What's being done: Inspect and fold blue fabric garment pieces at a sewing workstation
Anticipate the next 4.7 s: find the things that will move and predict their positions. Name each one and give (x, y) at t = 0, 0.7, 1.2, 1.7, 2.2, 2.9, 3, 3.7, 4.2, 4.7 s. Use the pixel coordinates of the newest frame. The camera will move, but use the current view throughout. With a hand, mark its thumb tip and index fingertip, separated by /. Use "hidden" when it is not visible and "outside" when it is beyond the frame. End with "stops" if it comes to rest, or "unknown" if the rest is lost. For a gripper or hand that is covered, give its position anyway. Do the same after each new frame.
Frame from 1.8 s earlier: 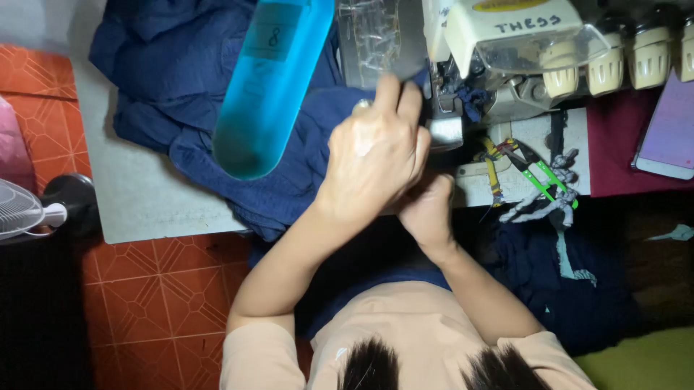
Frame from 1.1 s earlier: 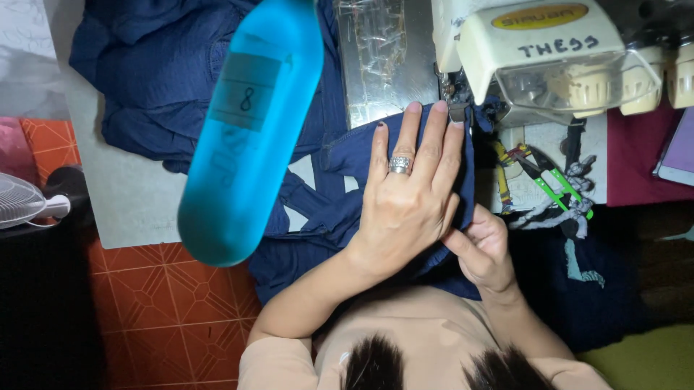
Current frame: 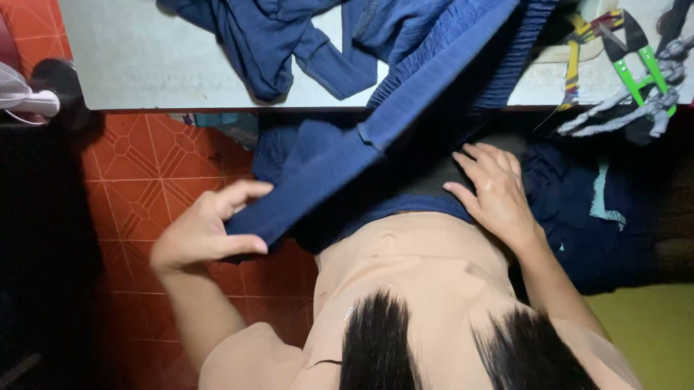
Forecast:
navy blue garment: (418, 92) (418, 106) (428, 88) (449, 86) (440, 75) (455, 63) (456, 65) (445, 73) (458, 58) (476, 53)
left hand: (261, 242)/(268, 190) (331, 211)/(349, 229) (376, 256)/(353, 245) (320, 215)/(308, 222) (394, 218)/(382, 205) (288, 178)/(291, 171) (317, 230)/(329, 231) (358, 174)/(365, 170) (398, 205)/(405, 197) (466, 162)/(482, 128)
right hand: (448, 183)/(456, 158) (526, 149)/(526, 149) (420, 253)/(402, 199) (519, 195)/(522, 185) (396, 231)/(390, 154) (421, 167)/(415, 160) (416, 166)/(410, 159) (404, 201)/(383, 203) (423, 214)/(400, 153) (489, 204)/(482, 181)

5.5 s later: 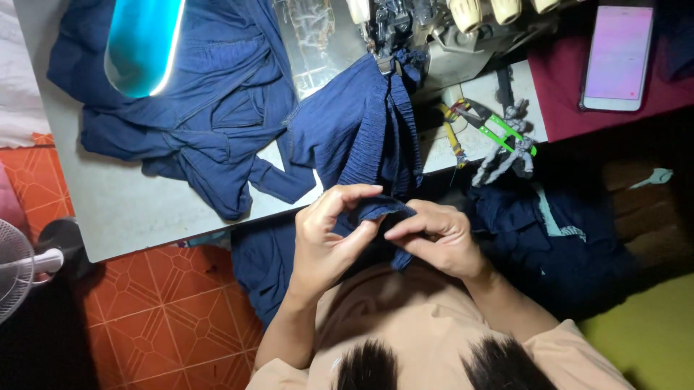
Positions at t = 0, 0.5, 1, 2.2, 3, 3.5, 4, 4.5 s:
navy blue garment: (363, 146) (359, 140) (361, 160) (351, 139) (348, 155) (353, 166) (392, 219) (378, 198)
left hand: (378, 213)/(380, 189) (317, 179)/(324, 178) (296, 193)/(323, 196) (330, 212)/(322, 208) (368, 274)/(353, 273) (303, 286)/(281, 290) (412, 317)/(429, 310) (374, 317)/(381, 287)
right hand: (395, 240)/(390, 235) (405, 227)/(391, 181) (360, 172)/(348, 141) (382, 225)/(392, 197) (399, 185)/(418, 166) (396, 255)/(396, 249) (440, 318)/(422, 293) (423, 330)/(422, 327)

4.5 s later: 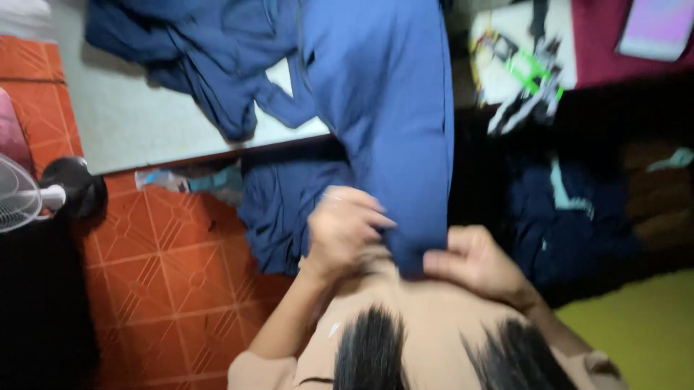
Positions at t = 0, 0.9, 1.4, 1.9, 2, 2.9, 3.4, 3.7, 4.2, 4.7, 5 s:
navy blue garment: (390, 119) (368, 64) (355, 19) outside outside outside (366, 27) (369, 28) (371, 54) (370, 54) (366, 46)
left hand: (374, 234)/(383, 210) (318, 108)/(310, 85) (302, 9)/outside (409, 26)/(398, 3) (406, 16)/outside outside (357, 12)/outside (392, 55)/outside (342, 40)/outside (396, 124)/(406, 99) (405, 140)/(408, 101)
right hand: (421, 265)/(420, 262) (412, 205)/(411, 210) (421, 145)/(445, 90) (417, 72)/(421, 33) (417, 47)/(417, 12) (424, 41)/(413, 41) (367, 79)/(369, 54) (411, 105)/(410, 105) (379, 164)/(387, 167) (441, 159)/(436, 148) (467, 141)/(468, 139)

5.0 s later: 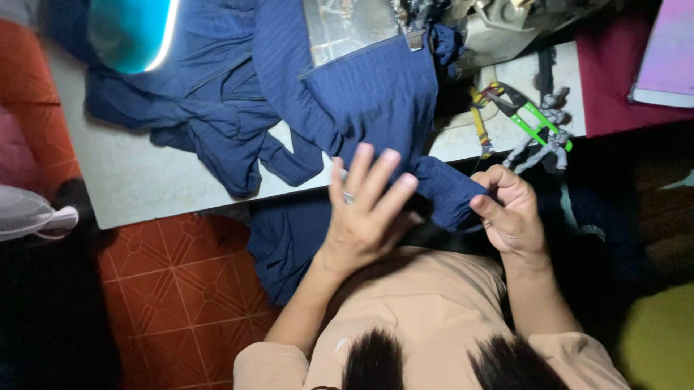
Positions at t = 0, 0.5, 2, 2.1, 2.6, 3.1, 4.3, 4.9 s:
navy blue garment: (369, 108) (355, 107) (356, 99) (356, 95) (349, 87) (361, 114) (358, 89) (334, 84)
left hand: (412, 208)/(414, 178) (432, 190)/(434, 182) (403, 182)/(420, 168) (405, 181)/(420, 169) (377, 115)/(357, 101) (405, 185)/(381, 168) (326, 69)/(343, 21) (348, 128)/(351, 112)
right hand: (475, 196)/(475, 192) (467, 178)/(451, 145) (446, 158)/(426, 156) (442, 159)/(424, 156) (403, 151)/(399, 149) (411, 221)/(405, 218) (389, 158)/(384, 154) (388, 98)/(393, 99)

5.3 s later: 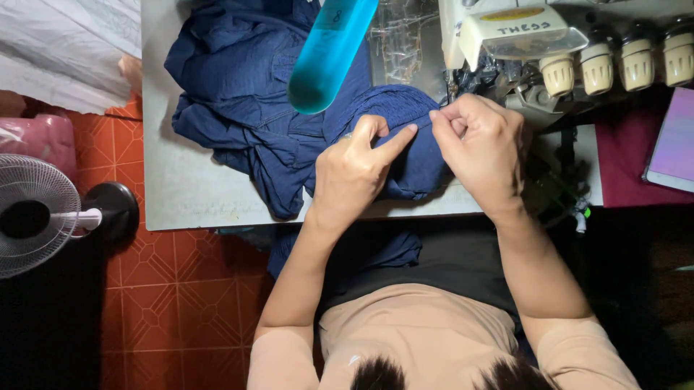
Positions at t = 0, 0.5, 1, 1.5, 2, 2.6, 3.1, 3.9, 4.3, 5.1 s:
navy blue garment: (396, 130) (399, 133) (414, 149) (378, 153) (385, 144) (410, 138) (413, 142) (415, 140) (411, 144) (410, 153)
left hand: (383, 139)/(411, 132) (402, 141)/(413, 127) (409, 114)/(405, 111) (433, 137)/(437, 127) (457, 139)/(464, 118) (438, 167)/(459, 159) (454, 193)/(454, 187) (461, 190)/(457, 187) (441, 199)/(432, 187) (447, 218)/(434, 214)
right hand: (440, 112)/(446, 122) (439, 117)/(437, 118) (452, 150)/(436, 120) (471, 140)/(465, 122) (464, 154)/(468, 163) (487, 162)/(452, 154) (440, 199)/(445, 183) (468, 208)/(456, 198) (467, 195)/(457, 201) (462, 199)/(454, 203)

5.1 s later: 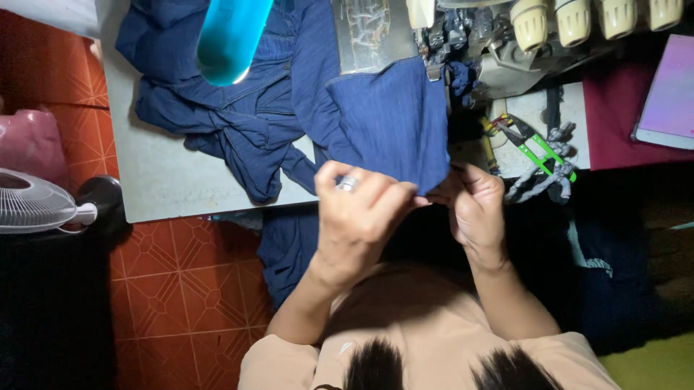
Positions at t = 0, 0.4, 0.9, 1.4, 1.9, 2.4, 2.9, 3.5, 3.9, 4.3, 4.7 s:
navy blue garment: (385, 125) (386, 123) (381, 122) (373, 105) (351, 70) (326, 76) (365, 95) (382, 90) (379, 68) (373, 39) (401, 50)
left hand: (422, 192)/(409, 188) (420, 189)/(429, 175) (422, 193)/(435, 169) (434, 172)/(432, 145) (409, 96)/(418, 67) (398, 71)/(381, 30) (425, 142)/(432, 87) (422, 160)/(449, 136) (408, 149)/(438, 144) (384, 86)/(421, 95) (358, 14)/outside
right hand: (445, 170)/(437, 175) (453, 168)/(441, 169) (452, 168)/(443, 172) (446, 144)/(437, 153) (458, 83)/(445, 134) (394, 157)/(394, 139) (462, 176)/(473, 150) (468, 182)/(479, 138) (463, 200)/(456, 206) (446, 172)/(436, 181) (423, 167)/(428, 167)

